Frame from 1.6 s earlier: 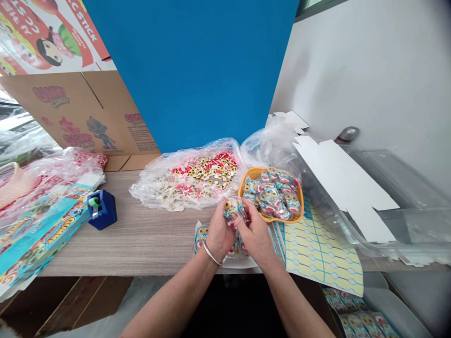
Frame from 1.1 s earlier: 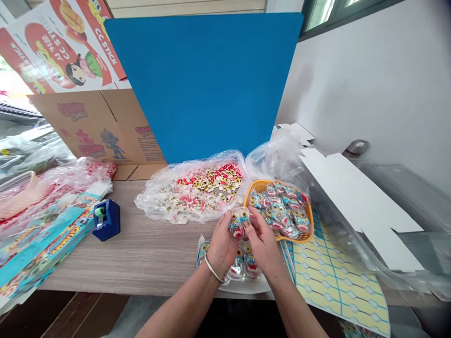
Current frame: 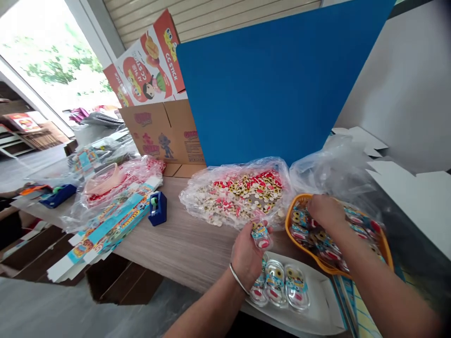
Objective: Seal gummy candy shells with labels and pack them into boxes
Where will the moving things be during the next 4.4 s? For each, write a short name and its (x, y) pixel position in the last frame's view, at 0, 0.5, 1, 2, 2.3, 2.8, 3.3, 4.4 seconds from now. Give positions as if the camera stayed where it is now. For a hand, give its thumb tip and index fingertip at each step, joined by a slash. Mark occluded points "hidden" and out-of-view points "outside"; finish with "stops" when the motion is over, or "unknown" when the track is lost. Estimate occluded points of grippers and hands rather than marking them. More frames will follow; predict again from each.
labeled gummy candy shell: (261, 235) (272, 237) hidden hidden hidden hidden hidden hidden
labeled gummy candy shell: hidden hidden (328, 278) (315, 287) (313, 286) (319, 295) stops
left hand: (255, 221)/(258, 221) (266, 222)/(271, 220) (321, 315)/(333, 303) (304, 308)/(310, 285) stops
right hand: (314, 201)/(313, 205) (282, 227)/(277, 221) (341, 285)/(326, 261) (322, 303)/(315, 298) (318, 311)/(312, 309) (337, 264)/(337, 268) (342, 229)/(343, 226) (325, 278)/(324, 283)

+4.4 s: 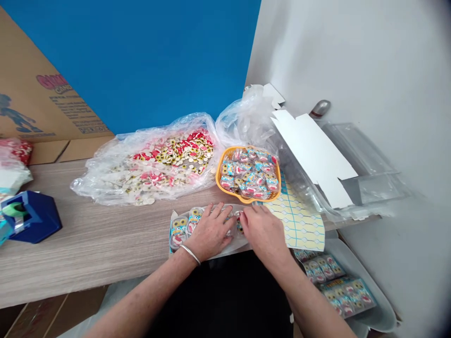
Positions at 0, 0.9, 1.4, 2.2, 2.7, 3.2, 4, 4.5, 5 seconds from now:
labeled gummy candy shell: hidden (247, 184) (248, 217) (241, 216) (241, 217) (244, 220) hidden hidden hidden
right hand: (244, 210)/(244, 214) (254, 184)/(253, 179) (259, 224)/(259, 219) (248, 223)/(248, 218) (246, 222)/(245, 215) (256, 187)/(257, 184) (242, 224)/(246, 224) (243, 217)/(249, 219) (246, 184)/(253, 178)

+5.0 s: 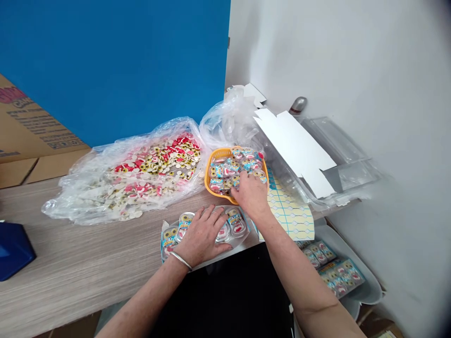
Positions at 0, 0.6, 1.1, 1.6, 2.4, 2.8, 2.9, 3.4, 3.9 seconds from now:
shallow white packing tray: (205, 235) (205, 235) (207, 236) (200, 237) (179, 243) stops
labeled gummy candy shell: (236, 184) (234, 217) (228, 219) stops
left hand: (230, 245)/(228, 218) (227, 240)/(227, 217) (197, 232)/(193, 212) (164, 234)/(165, 226) (168, 254)/(164, 227) (171, 268)/(166, 236) (172, 271)/(166, 235) (171, 266)/(168, 233) (171, 267)/(168, 230)
right hand: (235, 186)/(241, 180) (234, 228)/(238, 226) (243, 220)/(244, 210) (235, 215)/(234, 208) (180, 262)/(176, 233) (185, 252)/(171, 234) (185, 253)/(171, 234) (184, 253)/(168, 232) (192, 258)/(176, 230)

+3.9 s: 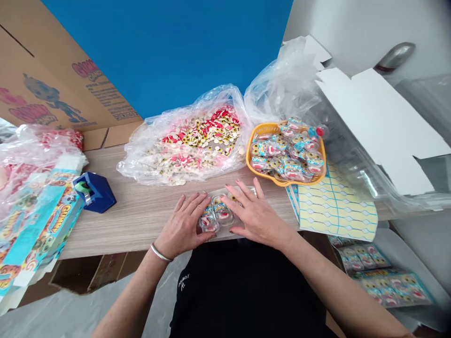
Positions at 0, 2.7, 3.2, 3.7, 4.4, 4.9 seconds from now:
orange plastic basket: (287, 154) hidden (107, 135) (105, 134) (55, 120) outside
right hand: (232, 227)/(219, 200) (293, 130)/(285, 130) (281, 121)/(284, 129) (282, 108)/(286, 118) (206, 132)/(204, 133) (99, 117)/(101, 117)

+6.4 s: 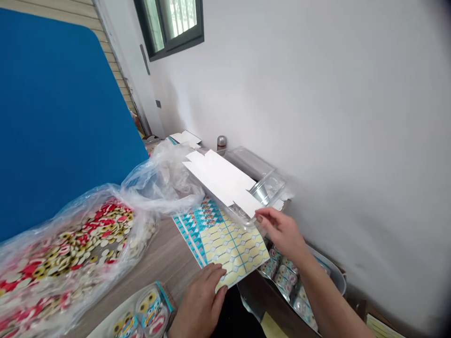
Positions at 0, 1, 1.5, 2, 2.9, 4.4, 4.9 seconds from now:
clear plastic lid: (266, 191) (271, 177) (192, 241) (161, 325) (175, 320) (159, 314) outside
right hand: (259, 216)/(255, 215) (290, 151)/(285, 152) (207, 330)/(203, 304) (183, 302)/(188, 284) (185, 309)/(189, 293) (244, 205)/(244, 195) (213, 214)/(210, 209)

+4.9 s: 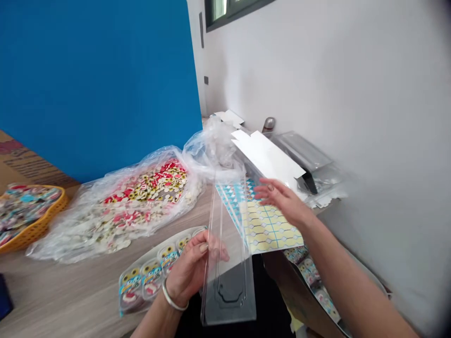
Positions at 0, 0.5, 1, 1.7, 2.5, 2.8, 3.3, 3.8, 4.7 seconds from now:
clear plastic lid: (229, 252) (204, 284) (159, 278) (184, 264) (169, 270) (165, 296) (157, 293) (156, 286) (154, 278)
left hand: (211, 243)/(211, 251) (192, 250)/(202, 249) (203, 295)/(203, 241) (223, 288)/(227, 257) (216, 257)/(208, 229) (212, 258)/(205, 228) (208, 264)/(200, 228) (205, 262)/(199, 228) (196, 270)/(190, 231)
right hand: (269, 182)/(261, 179) (251, 223)/(251, 213) (213, 248)/(219, 240) (234, 235)/(238, 231) (224, 237)/(225, 234) (216, 237)/(217, 234) (214, 234)/(216, 240) (211, 238)/(213, 245) (209, 242)/(200, 226)

